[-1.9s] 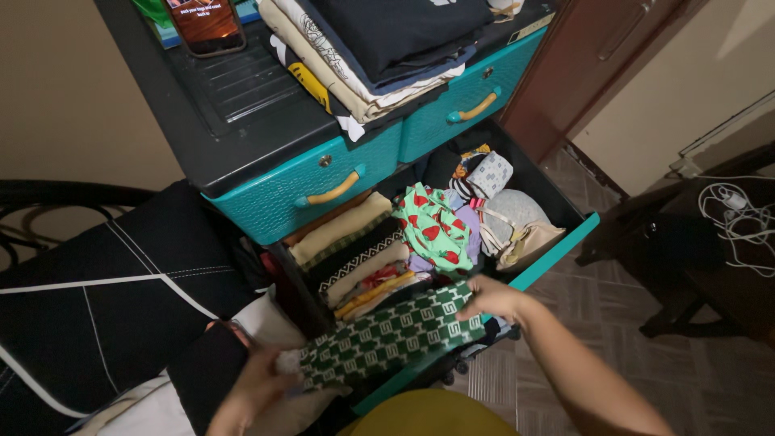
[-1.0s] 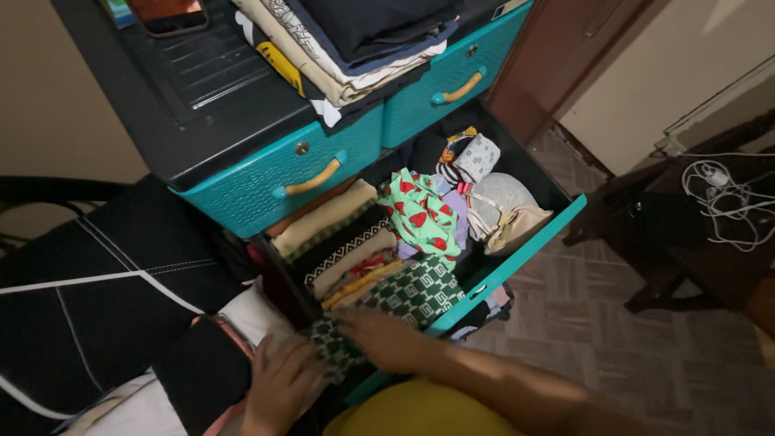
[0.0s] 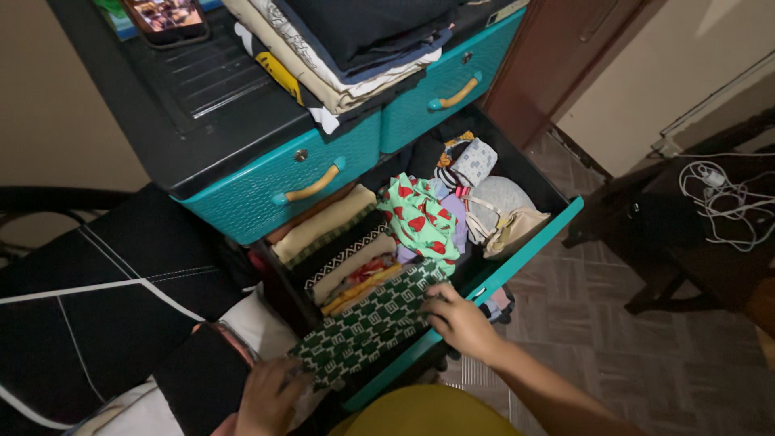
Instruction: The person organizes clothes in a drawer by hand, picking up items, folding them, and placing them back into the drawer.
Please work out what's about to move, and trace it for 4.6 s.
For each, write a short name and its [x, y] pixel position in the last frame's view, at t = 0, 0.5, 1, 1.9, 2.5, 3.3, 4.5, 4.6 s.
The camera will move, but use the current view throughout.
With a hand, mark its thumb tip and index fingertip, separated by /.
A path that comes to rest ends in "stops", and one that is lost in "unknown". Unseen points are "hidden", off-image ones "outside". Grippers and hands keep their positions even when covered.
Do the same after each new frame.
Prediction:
green and white patterned garment: [369, 327] [368, 328] [369, 328] [363, 332] [401, 302] [412, 302] stops
left hand: [288, 389]/[308, 375] [287, 393]/[307, 365] [286, 395]/[306, 368] [286, 393]/[307, 366] [303, 385]/[316, 363] [342, 360]/[350, 354] [354, 324]/[348, 291] [357, 322]/[354, 291]
right hand: [431, 321]/[423, 311] [407, 344]/[393, 322] [432, 332]/[423, 311] [401, 310]/[400, 301] [352, 349]/[333, 323] [353, 351]/[342, 329] [372, 339]/[376, 300] [372, 334]/[376, 302]

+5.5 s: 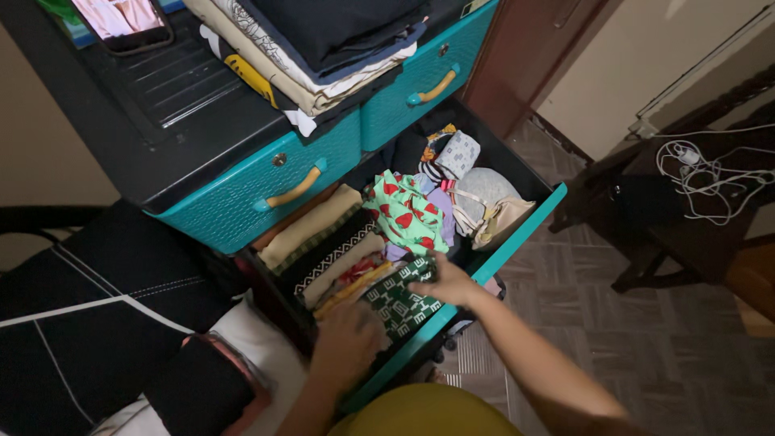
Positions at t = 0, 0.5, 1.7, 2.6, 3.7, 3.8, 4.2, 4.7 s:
green and white patterned garment: [397, 300] [404, 299] [412, 300] [403, 302] [389, 312] [387, 312] [383, 306] hidden
left hand: [380, 337]/[373, 313] [384, 348]/[390, 331] [390, 312]/[376, 307] [383, 321]/[376, 299] [387, 329]/[372, 295] [389, 331]/[372, 298] [382, 326]/[377, 295] [385, 337]/[377, 295]
right hand: [414, 288]/[431, 251] [423, 291]/[421, 273] [425, 299]/[416, 292] [414, 297]/[402, 294] [386, 313]/[378, 303] [384, 316]/[379, 307] [377, 318]/[378, 308] [379, 312]/[375, 308]

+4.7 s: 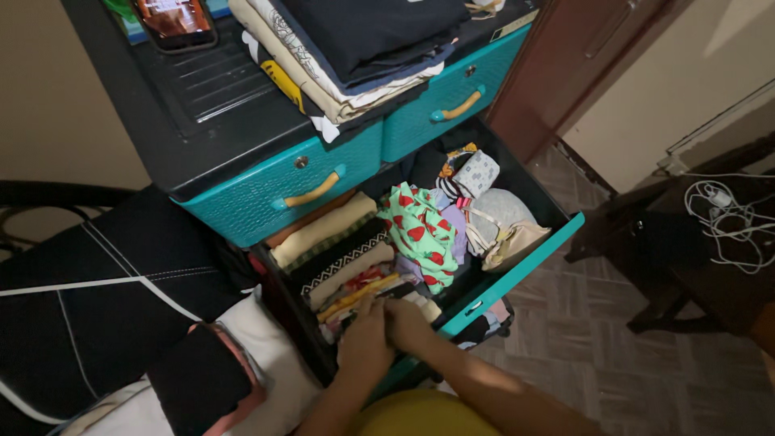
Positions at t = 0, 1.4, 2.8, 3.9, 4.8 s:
green and white patterned garment: hidden [393, 397] [394, 331] [401, 271] [447, 227]
left hand: [386, 346]/[382, 302] [361, 361]/[370, 357] [401, 356]/[379, 315] [391, 265]/[389, 270] [427, 200]/[421, 206]
right hand: [382, 320]/[378, 315] [412, 423]/[394, 363] [407, 355]/[402, 311] [406, 261]/[411, 250] [450, 235]/[451, 223]

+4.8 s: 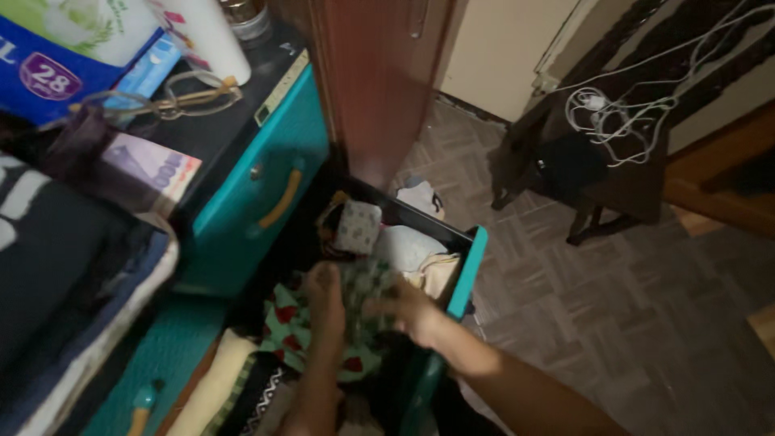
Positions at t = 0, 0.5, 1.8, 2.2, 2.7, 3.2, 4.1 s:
green and white patterned garment: [366, 294] [368, 182] stops
beige bra top with straps: [434, 275] [450, 281] [320, 397] outside outside outside outside
left hand: [334, 263]/[334, 262] [440, 298]/[430, 286] [334, 369]/[275, 331] [272, 431]/[268, 409] outside outside outside/[280, 412]
right hand: [372, 301]/[372, 278] [419, 201]/[418, 213] [400, 367]/[388, 334] outside/[332, 353] outside outside [334, 410]/[305, 381]

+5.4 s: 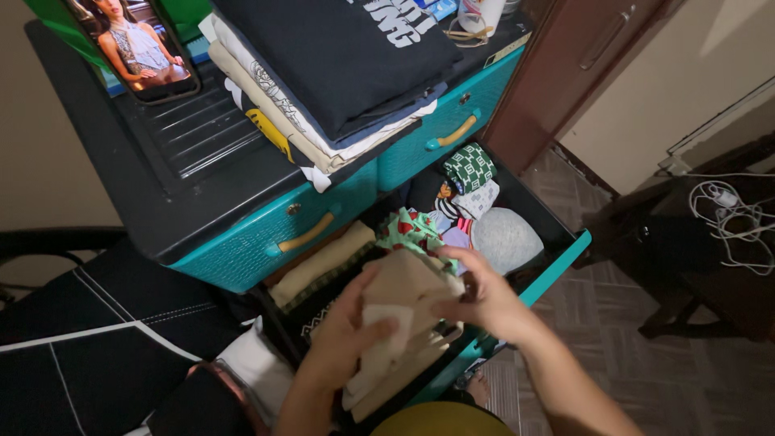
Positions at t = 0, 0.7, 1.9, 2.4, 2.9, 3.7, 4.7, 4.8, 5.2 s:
beige bra top with straps: [406, 303] [437, 293] [371, 358] [377, 357] [376, 359] [373, 353] [369, 352] stops
left hand: [395, 331]/[379, 273] [376, 319]/[370, 280] [311, 360]/[309, 332] [335, 351]/[333, 332] [340, 363]/[341, 351] [320, 341]/[313, 336] [322, 344]/[315, 341] stops
right hand: [443, 317]/[437, 258] [503, 253]/[494, 253] [429, 322]/[427, 310] [417, 319]/[410, 313] [434, 321]/[428, 305] [416, 300]/[416, 288] [419, 299]/[419, 292] [416, 299]/[417, 292] [405, 299]/[402, 286]

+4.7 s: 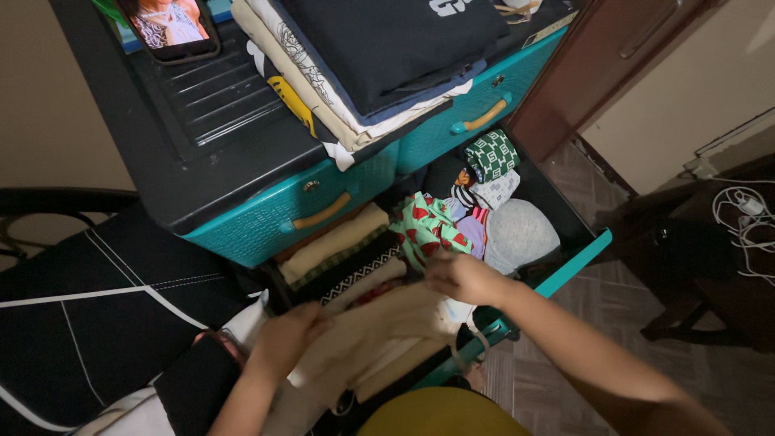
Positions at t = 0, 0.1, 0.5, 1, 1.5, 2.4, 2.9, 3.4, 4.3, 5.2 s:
beige bra top with straps: [375, 335] [375, 335] [373, 329] [372, 331] [386, 340] [390, 330] [411, 332] [438, 318] [485, 318] [482, 283]
left hand: [329, 323]/[321, 320] [328, 323]/[322, 319] [329, 327]/[321, 319] [328, 336]/[315, 330] [336, 373]/[333, 359] [309, 393]/[326, 331] [334, 360]/[342, 330] [363, 377]/[383, 364] [384, 388]/[428, 393] [416, 373]/[451, 357]
right hand: [430, 287]/[430, 280] [426, 287]/[428, 280] [415, 286]/[414, 272] [424, 281]/[418, 264] [438, 298]/[418, 292] [471, 322]/[452, 313] [487, 298]/[485, 287] [520, 273]/[518, 265] [544, 268]/[544, 266] [501, 244]/[511, 245]

